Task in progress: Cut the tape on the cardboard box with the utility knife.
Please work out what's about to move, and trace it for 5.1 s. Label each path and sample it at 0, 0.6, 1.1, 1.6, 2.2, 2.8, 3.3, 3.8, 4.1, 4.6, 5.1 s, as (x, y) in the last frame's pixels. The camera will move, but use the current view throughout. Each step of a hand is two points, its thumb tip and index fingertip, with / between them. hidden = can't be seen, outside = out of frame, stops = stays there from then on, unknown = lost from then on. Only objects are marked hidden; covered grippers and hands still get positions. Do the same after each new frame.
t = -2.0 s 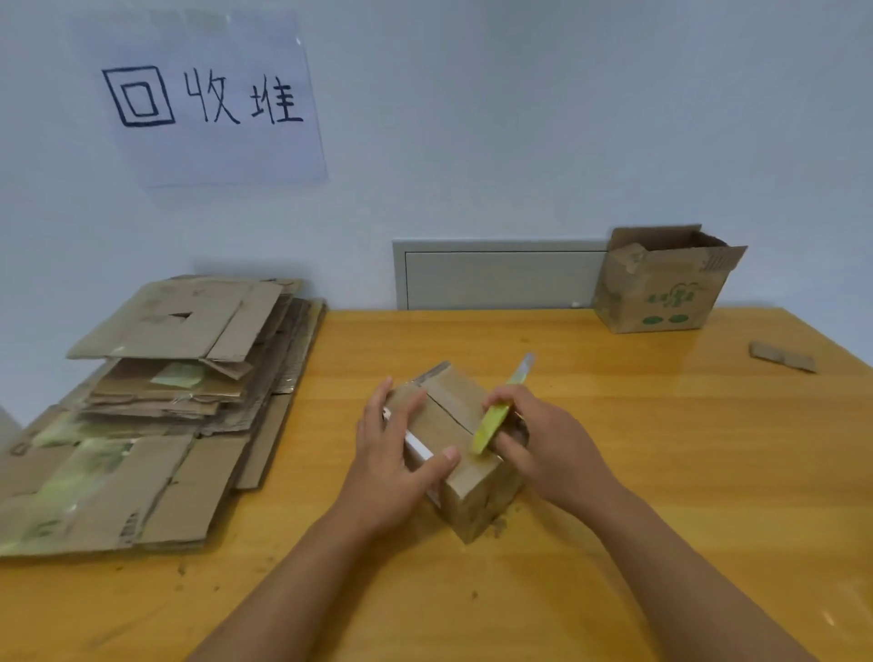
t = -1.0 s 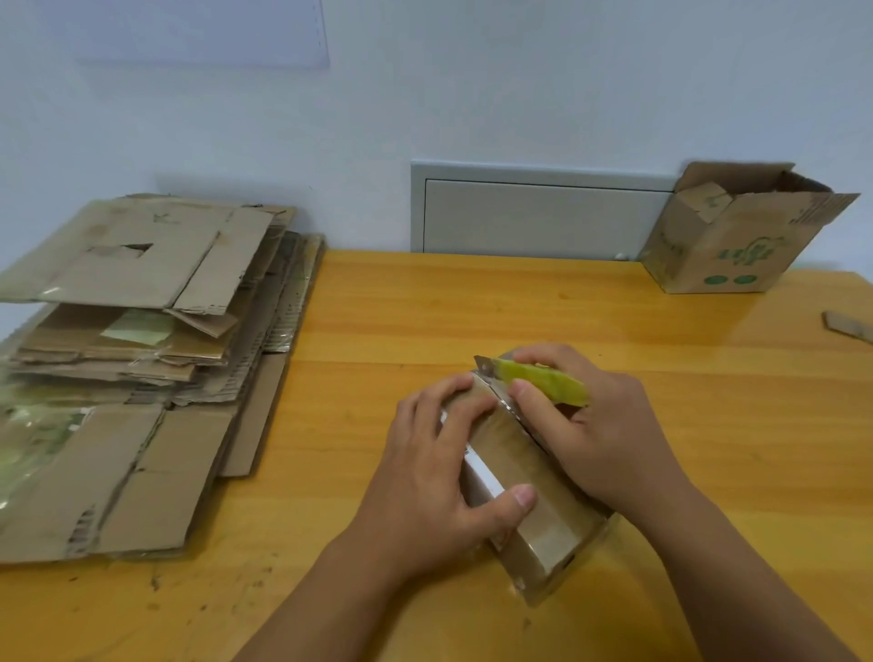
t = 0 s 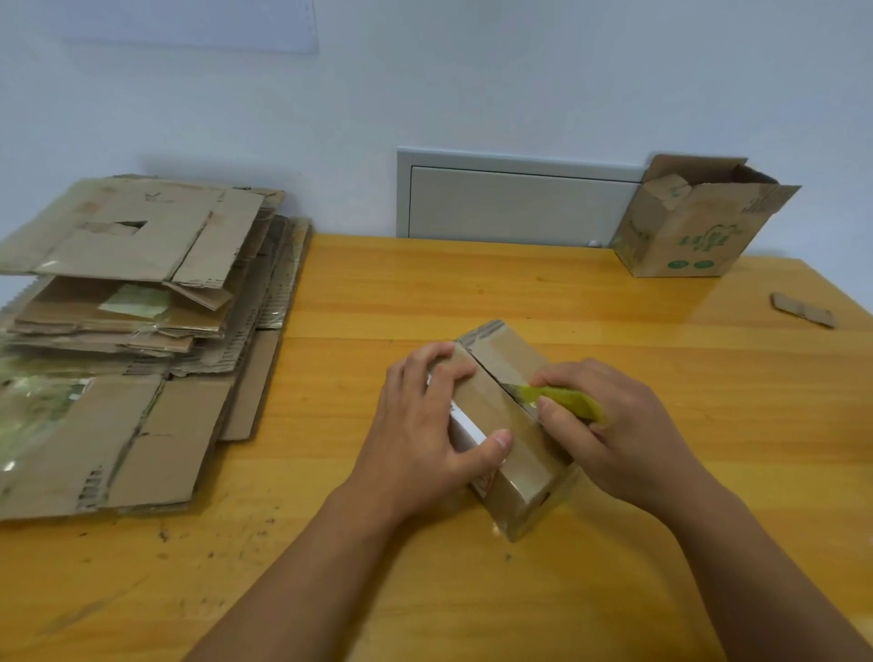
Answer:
small taped cardboard box with white label: (507, 429) (514, 425) (506, 419) (504, 451) (508, 442) stops
yellow utility knife: (555, 400) (623, 462) (643, 441) (663, 444) (698, 458) (627, 487) (645, 462) (632, 410) (611, 406) (631, 382) (614, 390)
left hand: (507, 435)/(475, 364) (500, 430)/(468, 363) (508, 429)/(499, 375) (533, 404)/(554, 367) (541, 415)/(571, 381) (539, 418)/(560, 377) (542, 422)/(562, 384) (539, 405)/(553, 383) (540, 404)/(555, 384) (540, 401)/(556, 386) (549, 382)/(538, 369)
right hand: (545, 399)/(528, 383) (620, 462)/(596, 437) (638, 446)/(633, 396) (662, 448)/(661, 405) (690, 451)/(676, 429) (631, 486)/(621, 499) (644, 465)/(644, 447) (639, 395)/(632, 403) (615, 391)/(609, 398) (638, 370)/(630, 376) (615, 373)/(613, 379)

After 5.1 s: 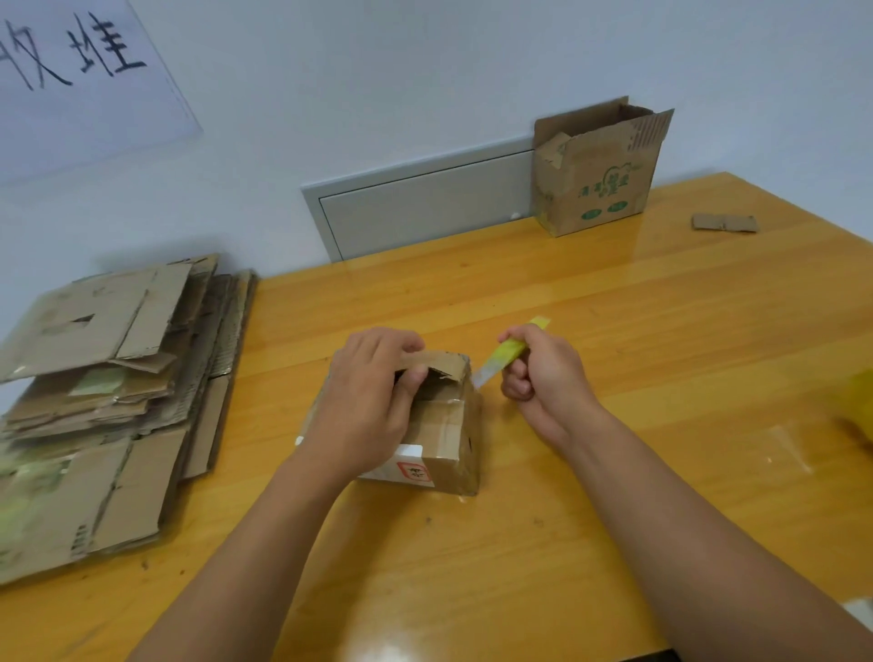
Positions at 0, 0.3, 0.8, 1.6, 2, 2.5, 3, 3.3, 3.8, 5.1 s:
small taped cardboard box with white label: (397, 420) (395, 417) (402, 409) (404, 403) (403, 400) (403, 399) (402, 399) (402, 399) (401, 400) (407, 425)
yellow utility knife: (509, 352) (533, 326) (546, 380) (529, 411) (520, 409) (511, 412) (509, 408) (505, 410) (525, 429) (493, 365)
left hand: (419, 362)/(419, 353) (437, 388)/(418, 389) (470, 444)/(438, 378) (476, 438)/(450, 363) (464, 424)/(443, 355) (465, 426)/(441, 353) (465, 426)/(443, 355) (467, 426)/(448, 357) (467, 424)/(446, 356) (414, 385)/(370, 339)
right hand: (509, 336)/(502, 343) (546, 299)/(517, 304) (539, 379)/(520, 366) (512, 412)/(513, 378) (503, 417)/(507, 380) (489, 422)/(498, 388) (494, 420)/(498, 383) (489, 421)/(495, 387) (512, 439)/(511, 410) (463, 368)/(467, 344)

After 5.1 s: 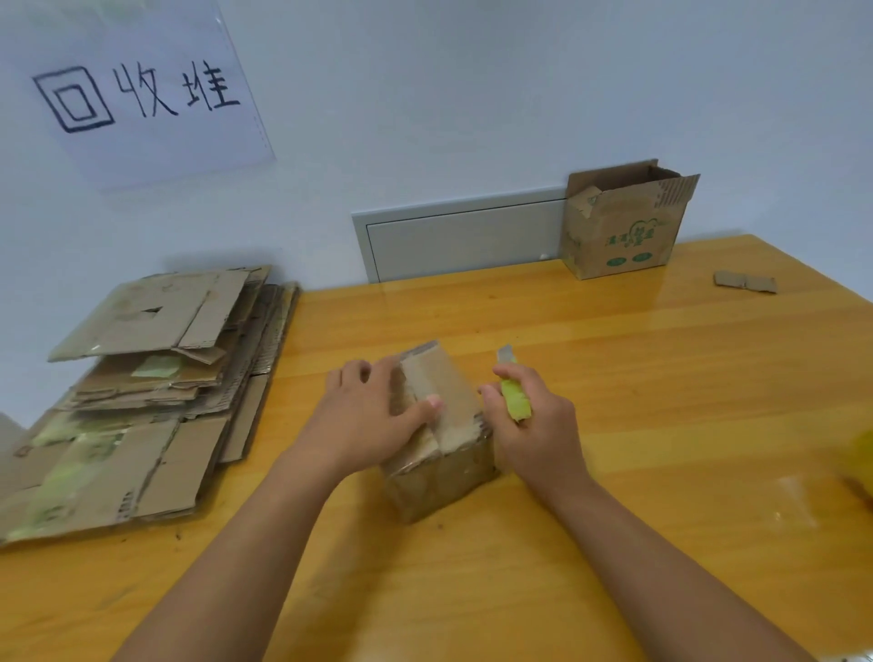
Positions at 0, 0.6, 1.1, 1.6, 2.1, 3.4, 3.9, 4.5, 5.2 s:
small taped cardboard box with white label: (430, 434) (384, 423) (380, 426) (375, 426) (373, 427) (373, 410) stops
yellow utility knife: (514, 388) (498, 391) (473, 389) (466, 331) (440, 358) (459, 329) (468, 335) (453, 357) (442, 378)
left hand: (441, 398)/(404, 353) (382, 391)/(411, 342) (425, 397)/(426, 352) (424, 388)/(426, 357) (423, 383)/(427, 358) (404, 356)/(393, 356) (455, 436)/(418, 358) (441, 447)/(416, 399) (440, 439)/(414, 386)
right hand: (487, 386)/(491, 366) (459, 427)/(455, 381) (449, 430)/(443, 395) (501, 347)/(486, 360) (475, 373)/(471, 386) (503, 338)/(492, 350) (488, 356)/(481, 357) (476, 381)/(456, 370) (474, 395)/(462, 375)

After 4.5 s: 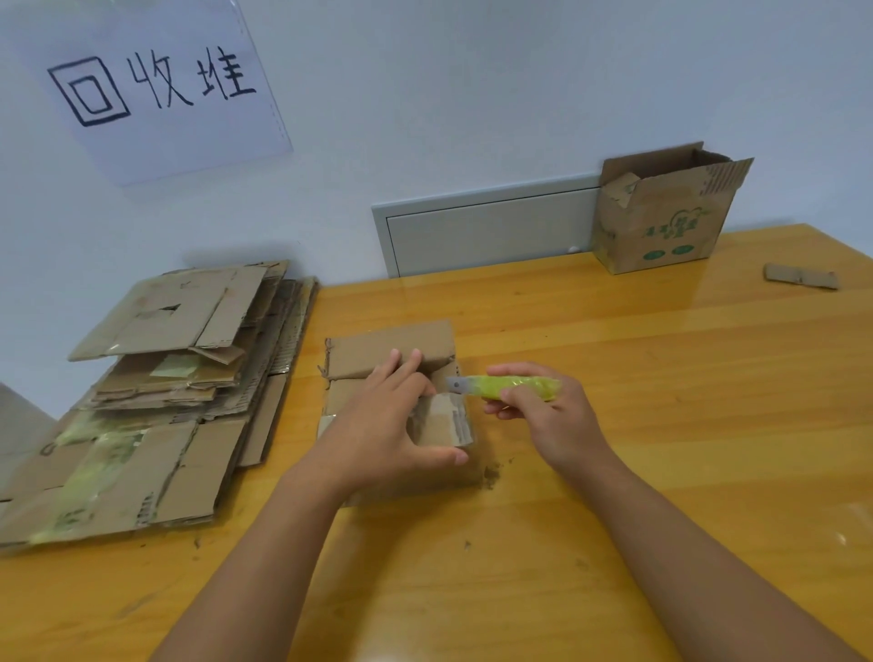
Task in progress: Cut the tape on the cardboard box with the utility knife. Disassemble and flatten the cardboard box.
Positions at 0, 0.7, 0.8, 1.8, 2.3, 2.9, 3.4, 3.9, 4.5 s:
small taped cardboard box with white label: (398, 416) (397, 419) (397, 420) (383, 399) (385, 416) (394, 407) (388, 403) (374, 390) (362, 385)
yellow utility knife: (505, 388) (499, 404) (501, 416) (461, 378) (456, 397) (511, 484) (492, 532) stops
left hand: (469, 459)/(441, 405) (468, 450)/(438, 391) (468, 448)/(438, 390) (464, 467)/(431, 389) (436, 474)/(436, 432) (411, 456)/(386, 394) (413, 463)/(377, 383) (360, 427)/(272, 351) (240, 404)/(238, 359)
right hand: (506, 387)/(485, 376) (504, 403)/(491, 381) (501, 413)/(493, 389) (457, 380)/(455, 361) (456, 392)/(455, 368) (519, 464)/(505, 434) (404, 397)/(451, 351) (424, 376)/(460, 316) (455, 383)/(428, 368)

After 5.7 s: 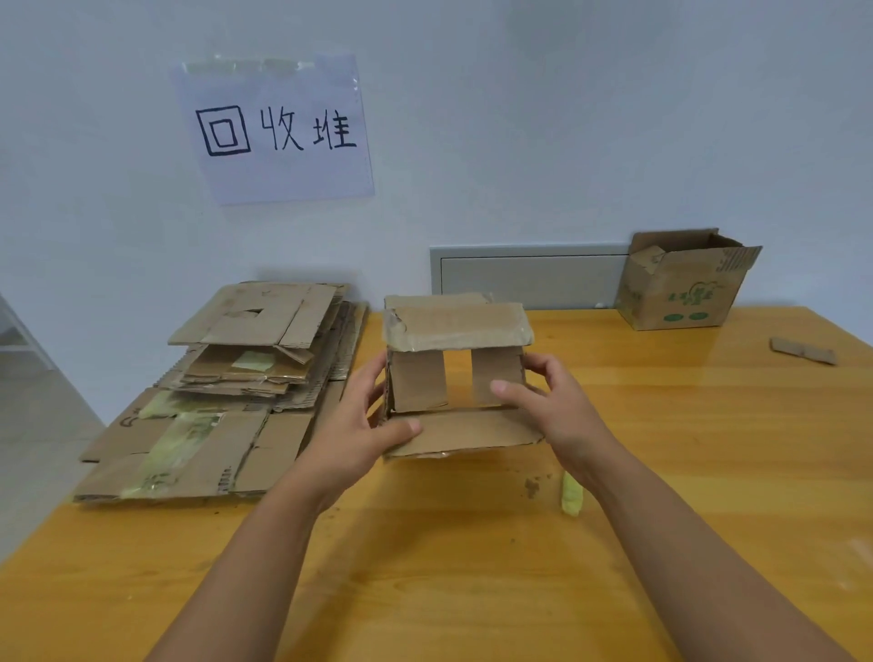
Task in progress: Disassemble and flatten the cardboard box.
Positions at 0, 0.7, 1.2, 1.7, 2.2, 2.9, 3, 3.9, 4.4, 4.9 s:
small taped cardboard box with white label: (457, 377) (457, 356) (444, 368) (437, 356) (474, 384) (472, 410) (471, 410) (470, 426) stops
left hand: (423, 423)/(391, 345) (459, 387)/(387, 355) (443, 390)/(392, 364) (435, 384)/(380, 348) (428, 425)/(417, 350) (460, 453)/(457, 425) (454, 441)/(455, 419) (462, 432)/(457, 397) (477, 425)/(461, 402) (476, 426)/(453, 392)
right hand: (490, 382)/(508, 357) (466, 386)/(517, 360) (499, 371)/(496, 351) (503, 359)/(477, 348) (545, 355)/(514, 361) (490, 412)/(491, 382) (474, 415)/(467, 387) (465, 403)/(461, 378) (467, 402)/(478, 374) (482, 400)/(499, 370)

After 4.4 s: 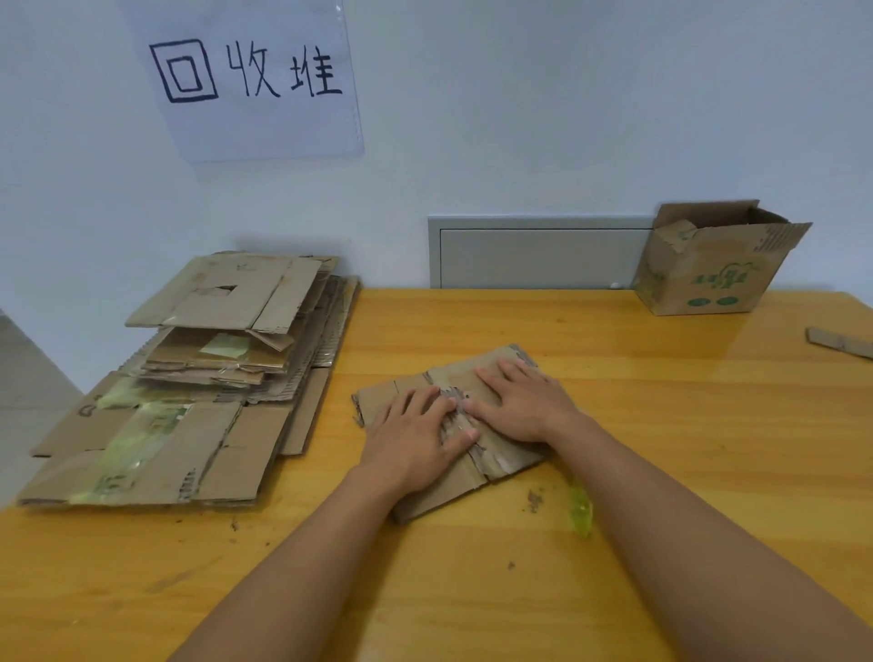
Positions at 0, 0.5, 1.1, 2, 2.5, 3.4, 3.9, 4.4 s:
small taped cardboard box with white label: (461, 426) (463, 427) (457, 395) (426, 424) (431, 418) (396, 371) (175, 295) (209, 293)
left hand: (476, 426)/(458, 397) (474, 427)/(449, 384) (449, 394)/(425, 350) (409, 437)/(403, 400) (411, 433)/(395, 391) (351, 365)/(349, 318) (158, 286)/(154, 250) (224, 297)/(223, 276)
right hand: (465, 397)/(479, 364) (481, 394)/(502, 359) (522, 333)/(532, 296) (441, 417)/(444, 391) (448, 412)/(460, 375) (449, 374)/(467, 340) (266, 321)/(297, 268) (266, 306)/(286, 291)

